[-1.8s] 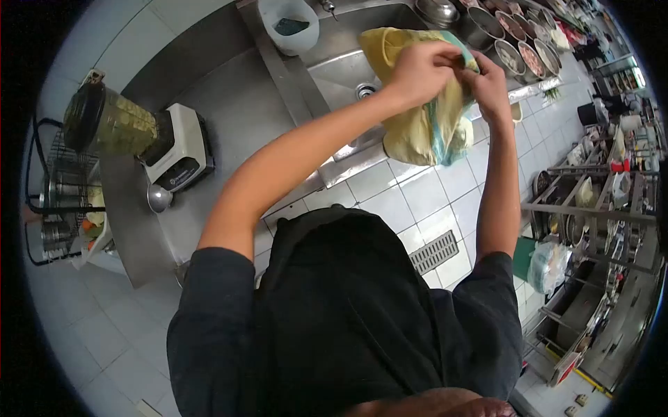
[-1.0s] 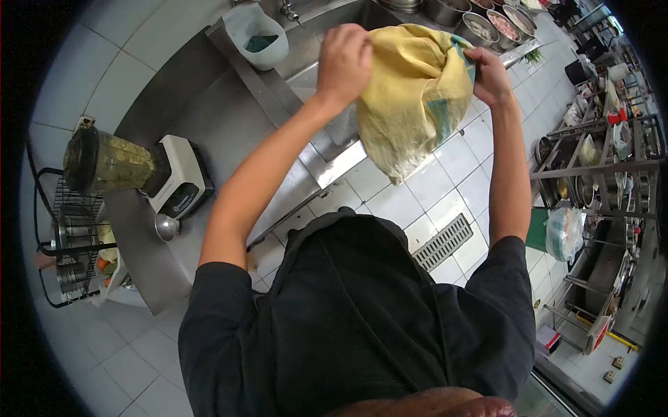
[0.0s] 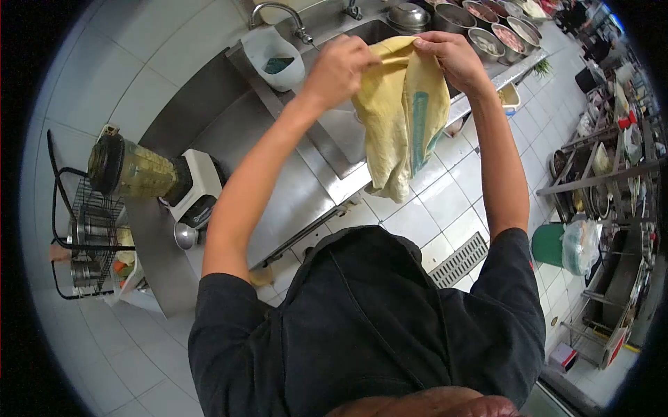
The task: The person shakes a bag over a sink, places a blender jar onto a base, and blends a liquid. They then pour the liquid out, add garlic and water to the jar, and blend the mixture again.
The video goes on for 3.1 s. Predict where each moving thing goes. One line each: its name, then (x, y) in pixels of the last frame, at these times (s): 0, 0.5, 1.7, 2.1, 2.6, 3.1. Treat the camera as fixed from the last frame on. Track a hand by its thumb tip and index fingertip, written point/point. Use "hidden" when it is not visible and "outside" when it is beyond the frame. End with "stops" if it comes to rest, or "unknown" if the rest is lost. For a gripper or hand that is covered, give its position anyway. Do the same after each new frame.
yellow cloth flour sack with blue print: (402, 109) (397, 112) (410, 120) (362, 114) (408, 164) (411, 112)
left hand: (362, 66)/(378, 60) (382, 60)/(375, 51) (389, 37)/(383, 26) (296, 35)/(295, 30) (446, 143)/(433, 123) (382, 29)/(391, 32)
right hand: (416, 42)/(409, 42) (402, 34)/(395, 32) (437, 59)/(438, 56) (463, 113)/(467, 105) (442, 145)/(442, 137) (433, 149)/(443, 124)

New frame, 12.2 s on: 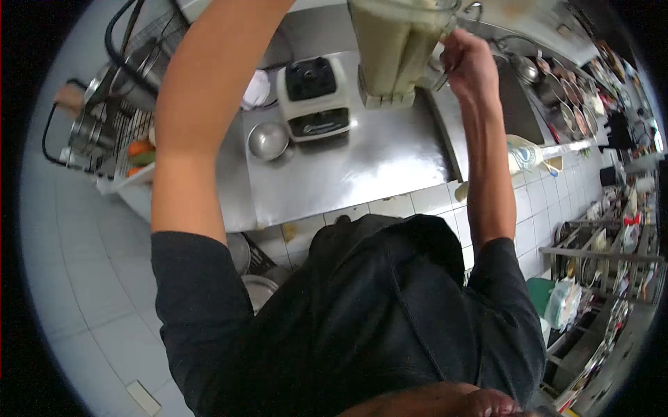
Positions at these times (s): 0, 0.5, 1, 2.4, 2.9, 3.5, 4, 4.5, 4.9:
yellow cloth flour sack with blue print: (522, 156) (522, 156) (522, 156) (482, 154) (483, 154) (482, 155) (517, 174) (534, 177) (542, 169)
clear blender jar: hidden (571, 144) (590, 213) (544, 250) (540, 246) (532, 240) (533, 240) (539, 226) (545, 213)
black blender lid: hidden (413, 81) (390, 132) (392, 125) stops

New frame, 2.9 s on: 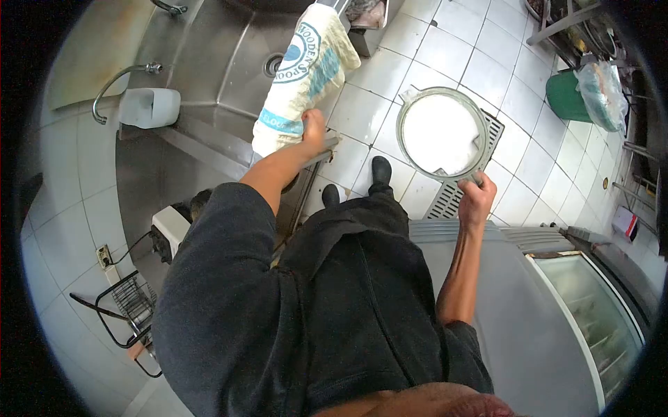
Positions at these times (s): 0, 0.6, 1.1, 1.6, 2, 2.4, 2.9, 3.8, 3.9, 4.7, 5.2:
yellow cloth flour sack with blue print: (303, 79) (302, 81) (315, 81) (306, 81) (294, 63) (243, 128) (227, 118) (307, 57) (308, 44) (324, 25) (172, 87)
clear blender jar: (441, 136) (424, 134) (419, 138) (381, 136) (332, 144) (289, 119) (286, 80) (418, 32) (430, 37) (434, 74) (310, 66)
left hand: (313, 122)/(309, 119) (320, 124)/(316, 114) (311, 111)/(313, 111) (275, 100)/(275, 85) (270, 80)/(260, 66) (200, 114)/(202, 107) (190, 79)/(189, 74) (335, 36)/(330, 67) (341, 23)/(338, 61) (433, 22)/(416, 19) (104, 22)/(142, 8)
right hand: (462, 183)/(469, 186) (450, 178)/(452, 177) (448, 181)/(448, 180) (423, 177)/(422, 171) (382, 183)/(379, 174) (334, 155)/(335, 152) (341, 101)/(338, 94) (474, 68)/(476, 68) (482, 74)/(484, 74) (432, 69)/(427, 68) (199, 50)/(209, 38)

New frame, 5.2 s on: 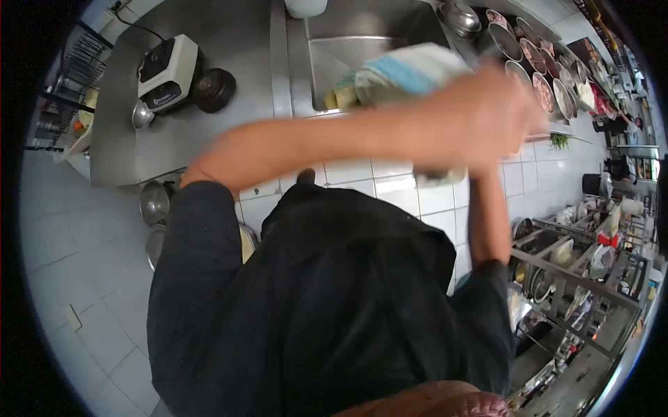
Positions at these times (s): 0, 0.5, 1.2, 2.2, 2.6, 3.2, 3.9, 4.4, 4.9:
yellow cloth flour sack with blue print: (407, 75) (400, 78) (388, 83) (348, 145) (327, 129) (347, 127) (341, 124) stops
clear blender jar: (440, 173) (436, 163) (429, 149) (409, 199) (460, 234) (500, 256) (497, 166) (491, 157) (416, 199)

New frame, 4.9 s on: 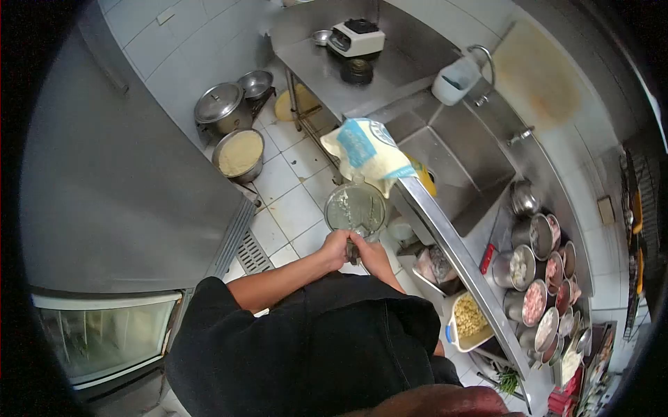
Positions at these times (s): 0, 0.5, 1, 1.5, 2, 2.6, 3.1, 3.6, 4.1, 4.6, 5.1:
clear blender jar: (355, 211) (274, 155) (256, 129) (256, 145) (275, 156) (362, 251) (413, 318) (432, 319) (437, 317) (433, 323) (434, 327)
small steel bowl: (322, 38) (322, 38) (322, 38) (299, 41) (324, 90) (461, 333) (468, 327) (473, 323) (467, 316) (472, 325) (468, 334)
left hand: (353, 234)/(360, 236) (270, 176)/(275, 175) (254, 135)/(256, 140) (250, 151)/(251, 155) (265, 167)/(270, 166) (349, 263)/(351, 261) (402, 322)/(399, 320) (420, 322)/(416, 320) (428, 319)/(422, 314) (424, 326)/(419, 322) (425, 329)/(419, 325)
right hand: (355, 234)/(356, 251) (308, 114)/(312, 127) (319, 36)/(315, 49) (300, 47)/(298, 50) (324, 104)/(320, 101) (456, 339)/(458, 342) (480, 329)/(488, 332) (473, 319)/(477, 317) (463, 320)/(461, 318) (466, 334)/(464, 330) (462, 342)/(464, 335)

